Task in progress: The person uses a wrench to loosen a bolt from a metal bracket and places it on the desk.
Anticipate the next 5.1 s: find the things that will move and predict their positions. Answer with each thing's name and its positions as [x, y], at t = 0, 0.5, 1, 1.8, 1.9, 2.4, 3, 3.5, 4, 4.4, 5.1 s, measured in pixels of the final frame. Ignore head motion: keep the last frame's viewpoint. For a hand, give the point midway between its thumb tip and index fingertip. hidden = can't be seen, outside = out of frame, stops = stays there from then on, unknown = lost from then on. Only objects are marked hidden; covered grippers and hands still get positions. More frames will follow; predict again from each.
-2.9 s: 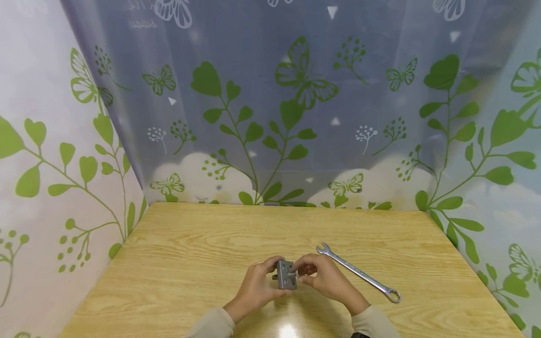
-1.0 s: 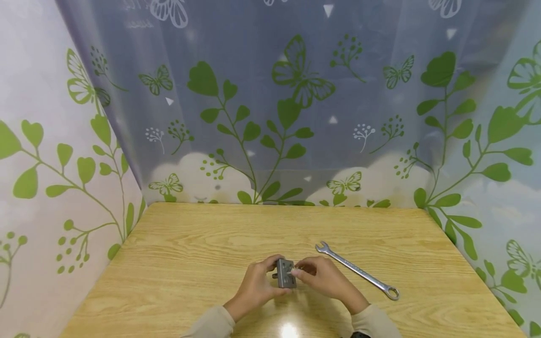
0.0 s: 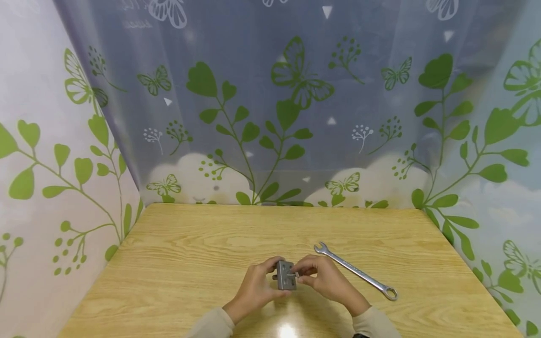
right hand: [293, 271] [295, 268] [292, 267] [294, 264] [294, 264] [293, 266] [292, 264] [290, 265] [291, 266] [293, 259] [291, 267]

